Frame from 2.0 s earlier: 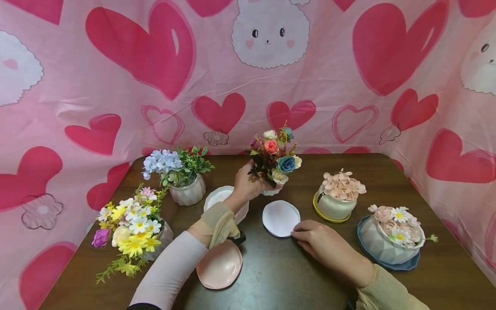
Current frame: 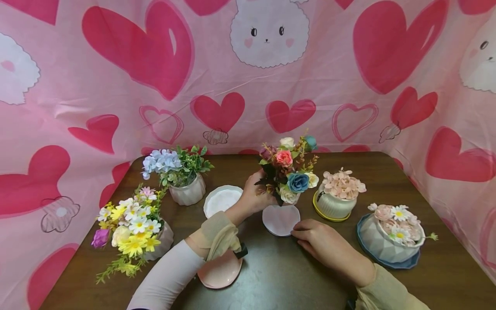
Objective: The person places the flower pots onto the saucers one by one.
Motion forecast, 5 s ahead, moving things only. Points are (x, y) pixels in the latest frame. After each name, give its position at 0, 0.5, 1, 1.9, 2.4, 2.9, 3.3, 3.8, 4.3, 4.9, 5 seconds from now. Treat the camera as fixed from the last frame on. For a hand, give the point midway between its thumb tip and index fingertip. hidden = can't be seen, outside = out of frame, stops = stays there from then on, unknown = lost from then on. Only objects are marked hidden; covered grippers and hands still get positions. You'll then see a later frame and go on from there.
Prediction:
white pot with multicolored roses: (287, 177) (289, 182) (289, 186) (288, 189) (288, 191) (288, 193) (288, 194) (287, 195) stops
left hand: (283, 184) (285, 189) (285, 194) (284, 197) (286, 201) (286, 202) (285, 203) stops

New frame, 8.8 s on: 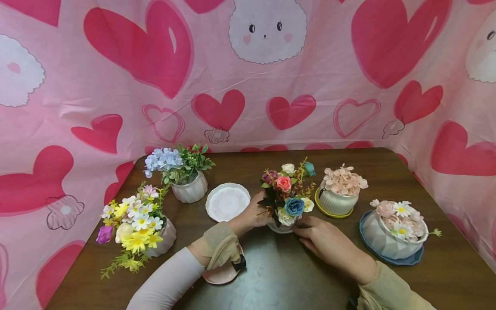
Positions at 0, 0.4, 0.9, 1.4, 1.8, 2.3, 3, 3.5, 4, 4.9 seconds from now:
white pot with multicolored roses: (285, 199) (285, 199) (286, 199) (285, 199) (285, 199) (285, 199) (284, 198) (282, 188) (279, 177) (277, 164)
small white saucer: (282, 223) (282, 223) (282, 223) (282, 223) (282, 223) (282, 223) (282, 222) (279, 212) (277, 200) (276, 186)
left hand: (282, 207) (283, 206) (282, 208) (270, 208) (263, 217) (264, 231) (269, 242) (267, 233) (267, 220) (267, 202)

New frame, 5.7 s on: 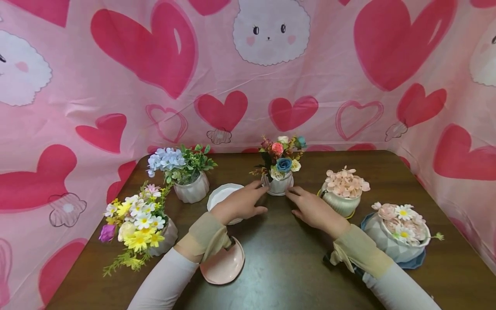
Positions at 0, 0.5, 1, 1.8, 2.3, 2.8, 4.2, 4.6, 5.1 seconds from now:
left hand: (269, 199) (247, 197) (219, 194) (187, 193) (187, 189) (187, 186) (190, 181) stops
right hand: (289, 204) (285, 208) (270, 215) (256, 219) (246, 226) (244, 230) (251, 230) stops

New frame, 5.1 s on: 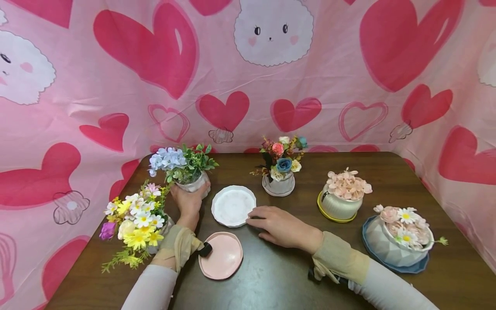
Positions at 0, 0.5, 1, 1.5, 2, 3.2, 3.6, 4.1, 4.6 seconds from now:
white pot with blue hydrangea and green leaves: (188, 172) (187, 172) (187, 172) (187, 172) (188, 169) (191, 167) stops
left hand: (191, 180) (192, 180) (192, 180) (190, 180) (192, 176) (196, 173) (196, 173) (199, 171) (200, 172)

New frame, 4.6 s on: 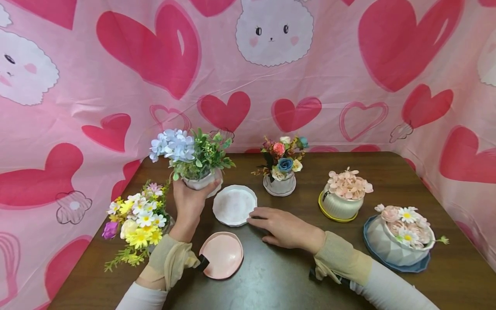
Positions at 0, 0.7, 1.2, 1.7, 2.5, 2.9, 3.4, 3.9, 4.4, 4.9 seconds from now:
white pot with blue hydrangea and green leaves: (195, 164) (199, 163) (202, 164) (206, 165) (209, 167) (210, 167) (213, 170) (215, 171) (218, 173) (219, 176)
left hand: (202, 171) (207, 172) (210, 173) (213, 175) (216, 176) (217, 178) (219, 179) (222, 181) stops

